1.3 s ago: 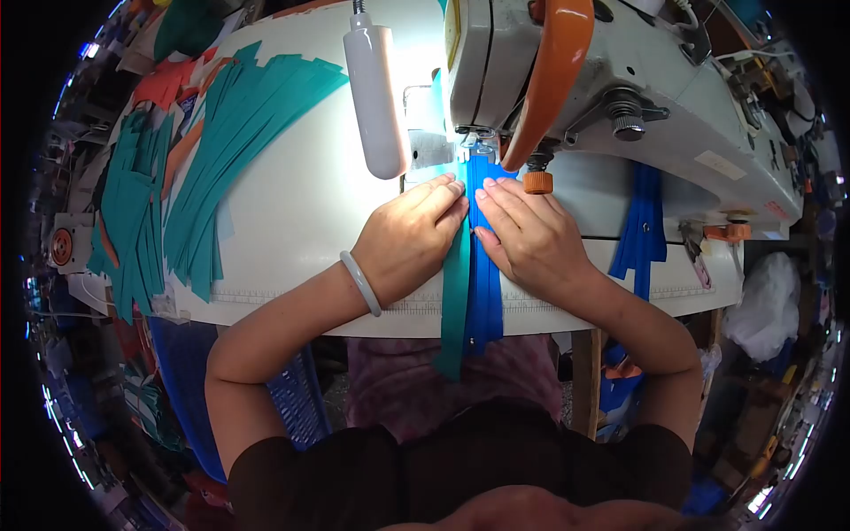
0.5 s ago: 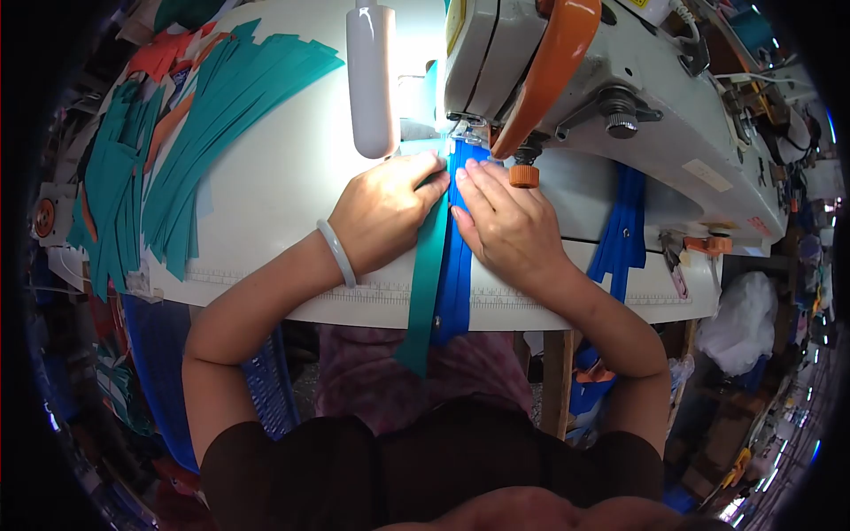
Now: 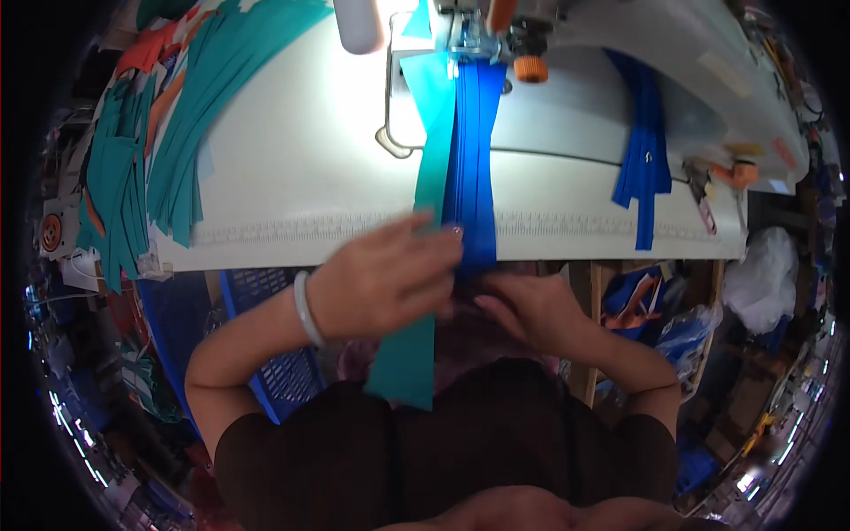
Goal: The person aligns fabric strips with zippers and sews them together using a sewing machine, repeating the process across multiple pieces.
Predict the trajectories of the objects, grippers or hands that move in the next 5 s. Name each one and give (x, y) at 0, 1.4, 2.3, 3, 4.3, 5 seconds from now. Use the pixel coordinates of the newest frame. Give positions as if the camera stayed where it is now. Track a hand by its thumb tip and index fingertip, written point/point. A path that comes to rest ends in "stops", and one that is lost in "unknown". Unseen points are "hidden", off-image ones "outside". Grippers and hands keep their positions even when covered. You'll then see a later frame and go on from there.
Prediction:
teal fabric strip: (432, 186) (446, 194) (446, 194) (446, 199) (440, 191) (443, 165)
blue zipper: (467, 179) (478, 224) (476, 213) (472, 197) (465, 121) (468, 114)
blue fabric strip: (487, 179) (494, 109) (496, 102) (491, 103) (490, 222) (495, 200)
left hand: (446, 301)/(450, 273) (466, 332)/(475, 327) (459, 338)/(463, 341) (446, 253)/(461, 235) (438, 129)/(448, 110) (452, 78)/(421, 91)
right hand: (489, 297)/(487, 288) (487, 325)/(494, 338) (484, 298)/(476, 295) (480, 296)/(481, 301) (469, 162)/(464, 158) (469, 150)/(461, 144)

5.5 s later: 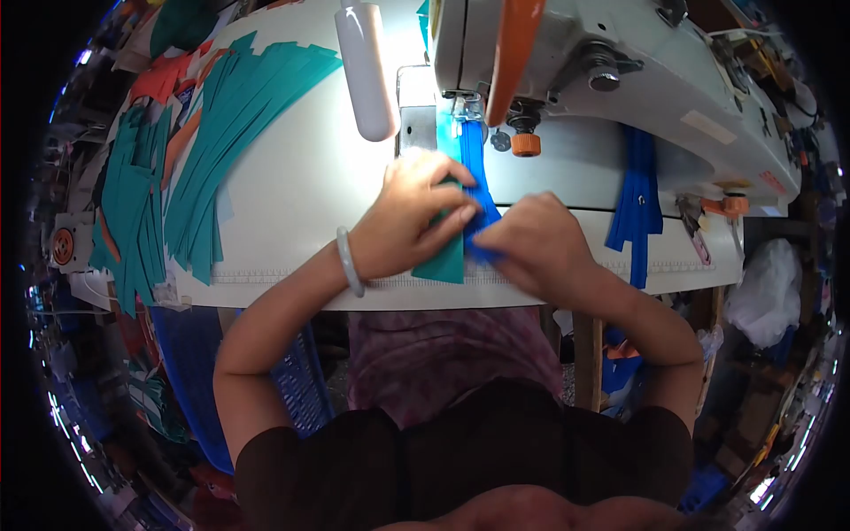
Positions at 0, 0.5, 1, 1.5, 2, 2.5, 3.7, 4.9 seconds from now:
teal fabric strip: (448, 149) (448, 156) (453, 163) (449, 164) (442, 139) (442, 143) (442, 122) hidden
blue zipper: (473, 159) (474, 158) (476, 177) (471, 167) (465, 152) (468, 153) (465, 141) hidden
blue fabric strip: (490, 219) (506, 196) (494, 222) (492, 211) (485, 161) (486, 153) (483, 138) hidden
left hand: (473, 221)/(459, 207) (480, 215)/(473, 212) (458, 248)/(464, 220) (449, 248)/(464, 229) (442, 198)/(448, 183) (435, 212)/(445, 196) (434, 176)/(444, 158) (392, 105)/(388, 85)
right hand: (488, 251)/(494, 244) (501, 198)/(504, 203) (496, 257)/(497, 259) (478, 268)/(478, 267) (469, 219)/(470, 218) (482, 214)/(480, 202) (485, 180)/(470, 162) (557, 335)/(556, 336)

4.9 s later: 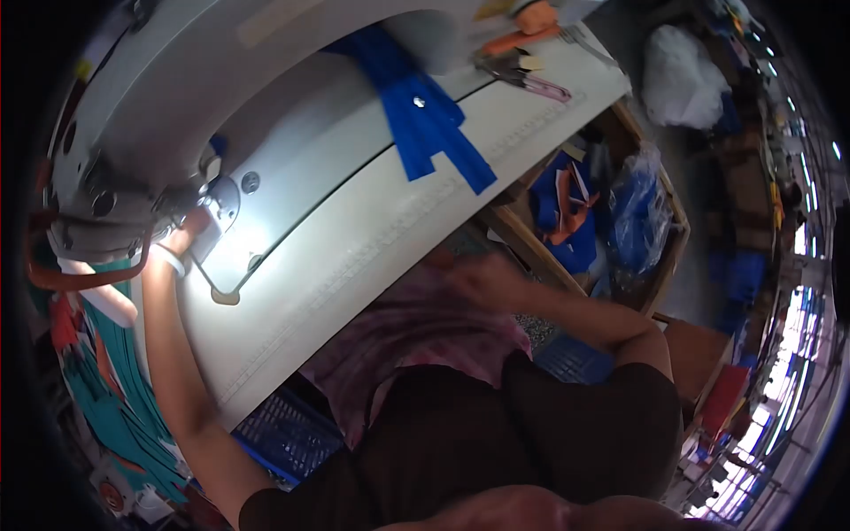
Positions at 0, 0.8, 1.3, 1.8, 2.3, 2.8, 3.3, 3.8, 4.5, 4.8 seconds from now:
blue fabric strip: hidden hidden hidden hidden (541, 197) (535, 197) (542, 233) (413, 218) (320, 254) (261, 236)
blue zipper: (425, 109) (425, 109) (425, 109) (425, 109) (425, 109) (425, 109) (425, 109) (425, 109) (364, 105) (301, 255)
left hand: (195, 207)/(186, 191) (300, 285)/(295, 254) (385, 309)/(395, 280) (486, 323)/(501, 306) (504, 256)/(502, 229) (522, 213)/(521, 204) (540, 241)/(543, 227) (414, 242)/(411, 215) (292, 246)/(306, 227) (278, 242)/(294, 218)
right hand: (456, 283)/(457, 284) (449, 98)/(445, 83) (547, 183)/(547, 181) (540, 171)/(544, 170) (539, 191)/(545, 185) (546, 218)/(551, 209) (544, 219)/(540, 221) (457, 262)/(463, 257) (359, 158)/(349, 146) (366, 343)/(347, 332)

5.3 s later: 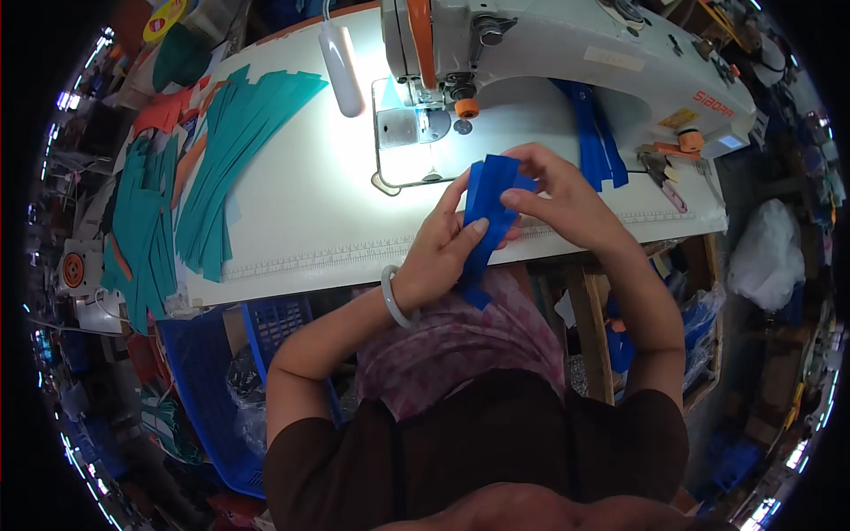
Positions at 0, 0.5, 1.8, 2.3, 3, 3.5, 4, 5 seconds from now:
blue fabric strip: (506, 212) (469, 195) (448, 140) (449, 136) (453, 199) (454, 200) (455, 201) (454, 194)
blue zipper: (482, 219) (451, 224) (438, 198) (440, 201) (439, 200) (440, 200) (442, 199) (444, 193)
teal fabric strip: hidden hidden hidden (230, 150) (364, 231) (394, 222) (423, 214) (424, 200)
left hand: (489, 222)/(485, 184) (455, 288)/(468, 284) (356, 180)/(352, 150) (219, 137)/(220, 130) (355, 232)/(362, 195) (393, 201)/(404, 166) (418, 183)/(429, 158) (414, 169)/(422, 145)
right hand: (513, 170)/(518, 173) (443, 167)/(457, 171) (447, 178)/(434, 161) (445, 177)/(432, 159) (446, 176)/(433, 159) (447, 177)/(434, 155) (448, 178)/(439, 156) (448, 167)/(443, 137)

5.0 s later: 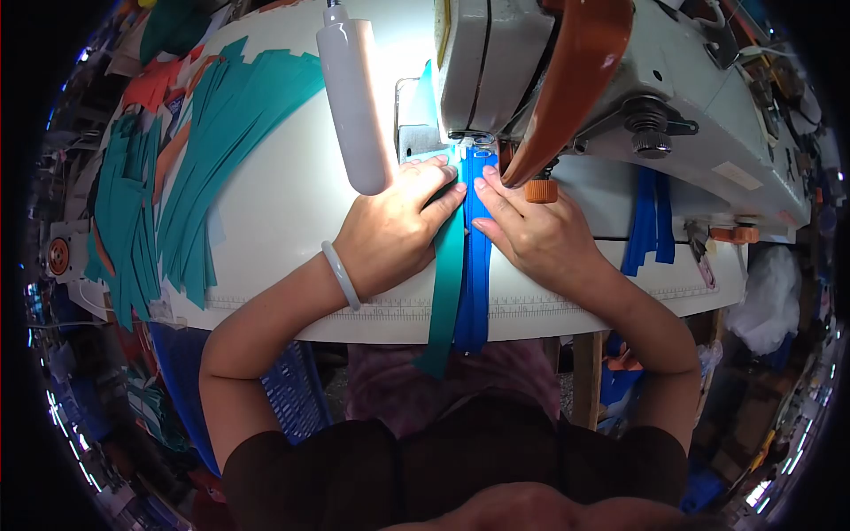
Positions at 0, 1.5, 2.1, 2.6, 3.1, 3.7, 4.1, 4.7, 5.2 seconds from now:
blue fabric strip: (486, 259) (499, 186) (499, 396) (501, 198) (501, 193) (489, 168) (483, 182) (497, 283) (493, 218)
blue zipper: (474, 252) (479, 301) (479, 307) (483, 291) (481, 288) (477, 245) (474, 223) (472, 181) (473, 205)
teal fabric strip: (449, 263) (453, 291) (453, 291) (457, 286) (457, 298) (451, 236) (449, 206) (450, 240) (442, 232)
left hand: (441, 217)/(456, 188) (467, 371)/(471, 358) (469, 390)/(478, 396) (450, 338)/(470, 325) (461, 349)/(467, 342) (457, 309)/(461, 294) (453, 250)/(454, 231) (441, 204)/(450, 189) (429, 211)/(440, 192)
right hand: (484, 220)/(484, 181) (483, 406)/(490, 420) (499, 372)/(496, 371) (489, 380)/(481, 380) (486, 378)/(487, 382) (482, 346)/(478, 346) (479, 288)/(475, 288) (476, 220)/(476, 226) (486, 258)/(475, 252)

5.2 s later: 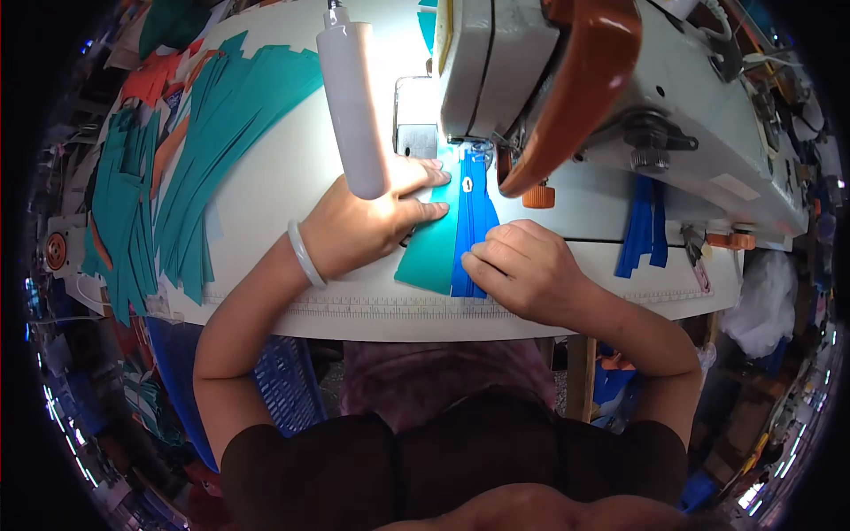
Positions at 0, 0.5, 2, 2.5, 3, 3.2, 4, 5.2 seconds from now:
blue fabric strip: (490, 219) (489, 219) (492, 231) (492, 222) (491, 177) (487, 179) (488, 167) hidden
blue zipper: (470, 206) (469, 207) (473, 208) (472, 199) (469, 180) (467, 183) (467, 171) hidden
teal fabric strip: (438, 232) (431, 240) (447, 202) (446, 193) (447, 168) (442, 173) (441, 155) hidden
left hand: (426, 211)/(437, 192) (466, 154)/(430, 161) (438, 277)/(453, 254) (442, 262)/(454, 244) (439, 211)/(446, 199) (433, 234)/(441, 223) (434, 214)/(441, 197) (403, 126)/(400, 110)
right hand: (481, 258)/(471, 253) (475, 267)/(467, 263) (473, 287)/(471, 286) (474, 276)/(471, 276) (475, 238)/(471, 231) (482, 242)/(480, 227) (482, 222)/(462, 206) (504, 378)/(495, 367)

